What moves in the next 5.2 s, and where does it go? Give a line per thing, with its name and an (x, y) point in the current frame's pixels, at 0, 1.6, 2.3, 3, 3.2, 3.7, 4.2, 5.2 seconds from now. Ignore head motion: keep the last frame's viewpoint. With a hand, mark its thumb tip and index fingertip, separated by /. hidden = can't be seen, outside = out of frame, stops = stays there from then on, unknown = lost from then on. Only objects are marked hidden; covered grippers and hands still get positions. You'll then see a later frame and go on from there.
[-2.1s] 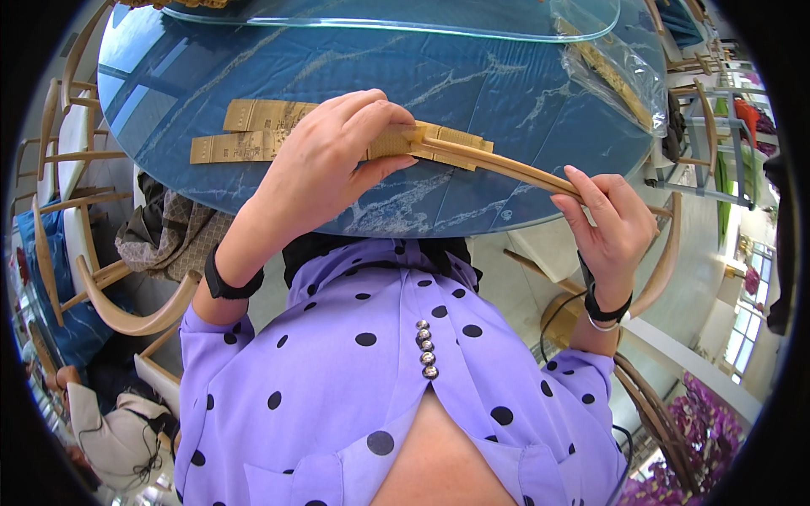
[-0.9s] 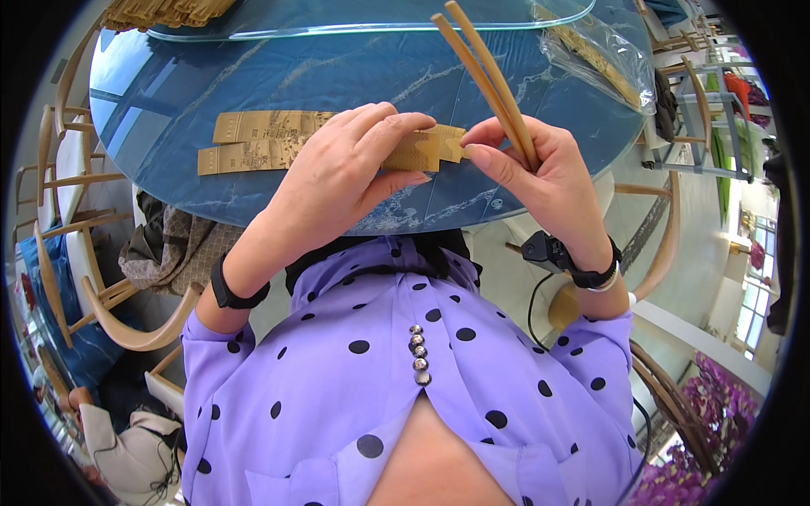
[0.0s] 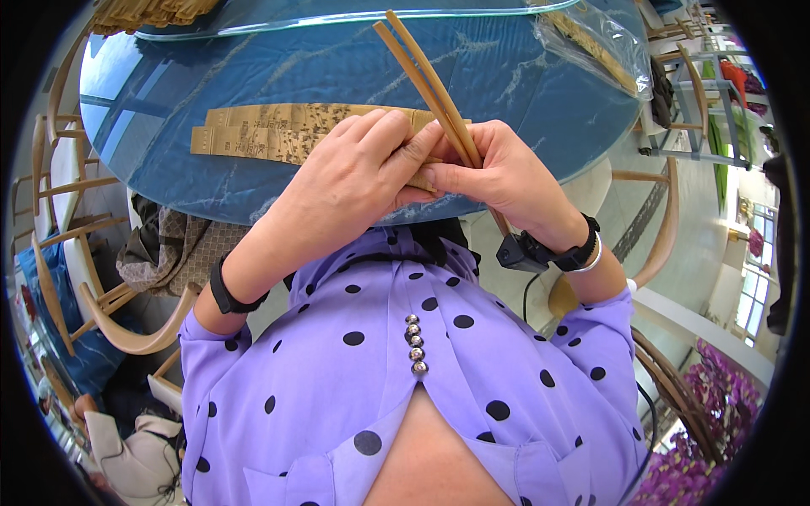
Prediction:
pair of wooden chopsticks: (456, 130) (549, 161) (506, 147) (421, 153) (410, 151) (389, 155) (379, 133) (361, 127)
gold printed chopstick sleeve: (310, 147) (306, 124) (334, 66) (258, 75) (268, 80) (244, 104) (166, 122) (196, 94)
left hand: (422, 196)/(438, 129) (394, 152)/(400, 109) (377, 166)/(365, 113) (327, 112)/(340, 139) (342, 128)/(360, 145) (290, 121)/(344, 117) (207, 113)/(266, 94) (233, 104)/(267, 121)
right hand: (423, 173)/(418, 172) (528, 164)/(554, 147) (477, 153)/(495, 131) (405, 163)/(412, 130) (397, 163)/(404, 130) (384, 175)/(389, 137) (474, 171)/(476, 159) (454, 179)/(456, 168)

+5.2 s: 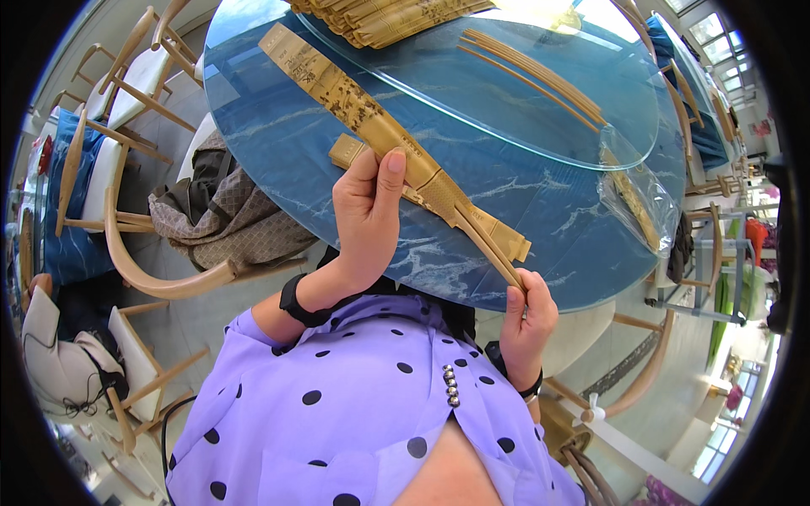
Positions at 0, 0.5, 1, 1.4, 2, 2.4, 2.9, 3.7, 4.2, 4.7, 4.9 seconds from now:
gold printed chopstick sleeve: (370, 124) (371, 137) (377, 124) (386, 120) (392, 141) (395, 148) (390, 153) (396, 147) (408, 164) (406, 172) (414, 174)
left hand: (398, 154)/(410, 180) (385, 145)/(427, 162) (401, 146)/(426, 174) (409, 159)/(421, 189) (390, 151)/(403, 174) (382, 152)/(403, 177) (381, 149)/(407, 172) (404, 136)/(425, 145) (403, 147)/(439, 170) (393, 146)/(430, 170) (402, 153)/(433, 177)
right hand: (509, 281)/(513, 274) (503, 285)/(508, 277) (510, 294)/(510, 295) (518, 293)/(516, 299) (512, 295)/(513, 302) (505, 292)/(508, 299) (508, 285)/(511, 292) (498, 291)/(494, 301) (502, 290)/(494, 303) (504, 294)/(495, 305) (498, 295)/(491, 306)

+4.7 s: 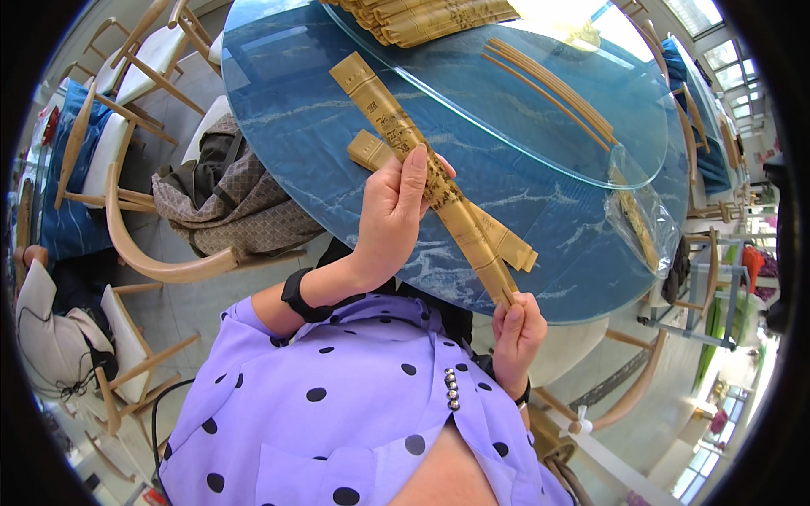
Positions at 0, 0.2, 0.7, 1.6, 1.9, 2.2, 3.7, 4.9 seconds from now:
gold printed chopstick sleeve: (428, 175) (433, 177) (431, 176) (440, 188) (442, 187) (439, 183) outside hidden
left hand: (417, 148)/(450, 175) (426, 156)/(453, 182) (427, 152)/(441, 172) (449, 161)/(450, 189) (448, 163)/(447, 190) (448, 158)/(449, 187) outside (411, 204)/(425, 168)
right hand: (509, 302)/(499, 312) (503, 302)/(495, 313) (475, 299)/(470, 313) (440, 319)/(447, 300) (441, 316)/(451, 305) (444, 314)/(450, 302) (534, 259)/(544, 250) (561, 123)/(574, 116)

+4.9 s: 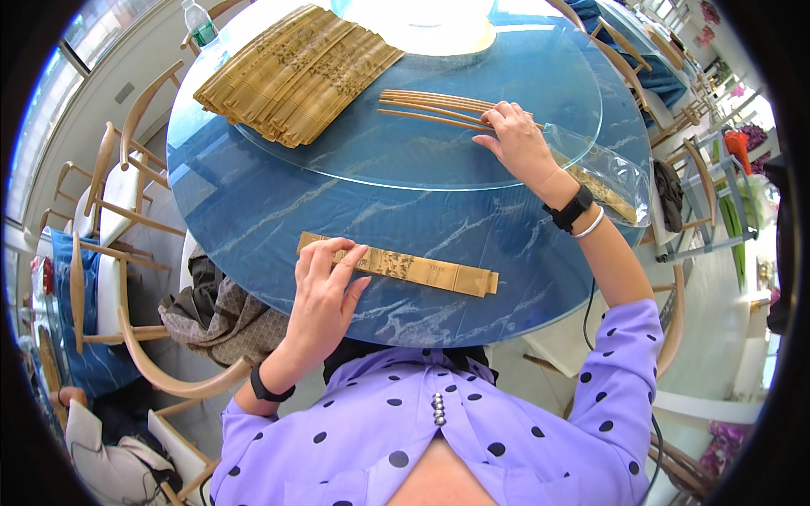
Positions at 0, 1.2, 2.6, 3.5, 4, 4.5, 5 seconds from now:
pair of wooden chopsticks: (466, 119) (499, 174) (495, 266) (513, 259) (490, 266) (484, 276) (490, 283)
gold printed chopstick sleeve: (397, 266) (397, 266) (392, 277) (384, 259) (384, 267) (384, 274) (384, 279)
left hand: (363, 280)/(361, 247) (431, 284)/(434, 261) (463, 316)/(463, 284) (444, 289)/(450, 257) (453, 312)/(459, 266) (458, 322)/(464, 280) (460, 315)/(458, 283)
right hand: (480, 137)/(490, 124) (507, 178)/(517, 178) (470, 301)/(467, 292) (484, 272)/(487, 262) (466, 296)/(460, 286) (459, 305)/(455, 297) (467, 304)/(472, 301)

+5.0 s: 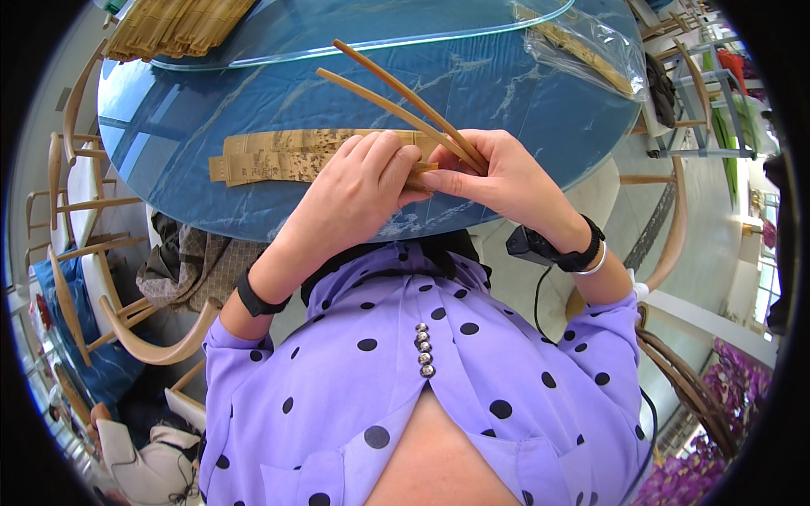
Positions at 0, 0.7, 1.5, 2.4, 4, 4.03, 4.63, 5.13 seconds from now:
pair of wooden chopsticks: (449, 139) (494, 179) (506, 179) (489, 170) (438, 200) (432, 201) (409, 206) (407, 205)
gold printed chopstick sleeve: (319, 166) (297, 160) (301, 152) (296, 151) (271, 140) (267, 136) (266, 134) (275, 140)
left hand: (424, 195)/(413, 154) (391, 172)/(381, 131) (398, 174)/(385, 141) (376, 146)/(375, 138) (332, 150)/(296, 166) (333, 156)/(303, 181) (288, 166)/(312, 187) (296, 159)/(334, 150)
right hand: (428, 177)/(437, 175) (518, 193)/(511, 174) (517, 183)/(520, 186) (497, 166)/(506, 178) (427, 204)/(443, 207) (424, 206)/(439, 210) (402, 211)/(407, 214) (397, 215)/(404, 198)

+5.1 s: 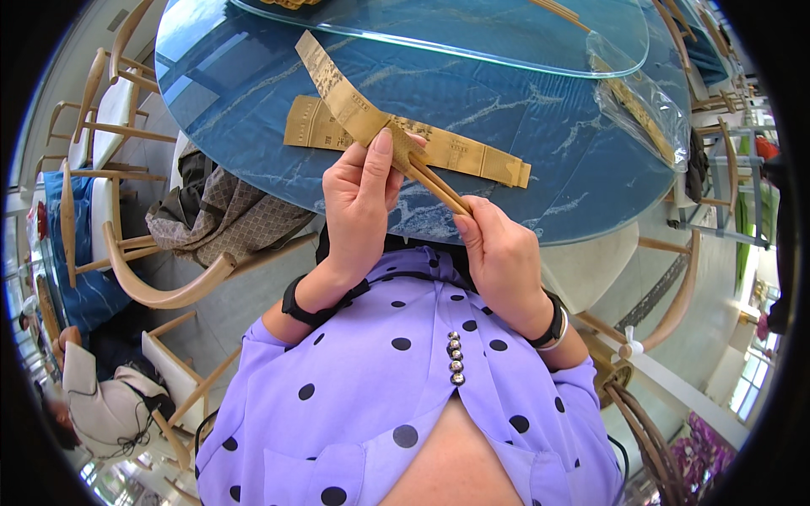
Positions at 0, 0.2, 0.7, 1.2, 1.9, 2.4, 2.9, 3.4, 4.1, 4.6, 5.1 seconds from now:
pair of wooden chopsticks: (466, 211) (463, 208) (417, 166) (444, 180) (436, 174) (428, 174) (431, 172) (430, 173) (438, 175) (418, 166) (430, 178)
gold printed chopstick sleeve: (354, 111) (357, 111) (257, 97) (300, 91) (314, 90) (326, 103) (337, 107) (341, 118) (336, 115) (327, 99) (348, 100)
left hand: (381, 135)/(415, 138) (397, 135)/(423, 140) (287, 105)/(318, 105) (338, 106)/(372, 111) (383, 129)/(417, 134) (379, 131)/(414, 135) (396, 141)/(427, 144) (370, 133)/(406, 140) (355, 127)/(396, 130) (317, 88)/(355, 97) (345, 94)/(381, 113)
right hand: (455, 218)/(463, 204) (454, 217)/(462, 190) (516, 220)/(516, 224) (527, 239)/(519, 244) (516, 240)/(507, 249) (513, 236)/(507, 245) (515, 232)/(510, 242) (514, 226)/(507, 234) (531, 226)/(524, 254) (485, 259)/(495, 221) (483, 260)/(493, 237)

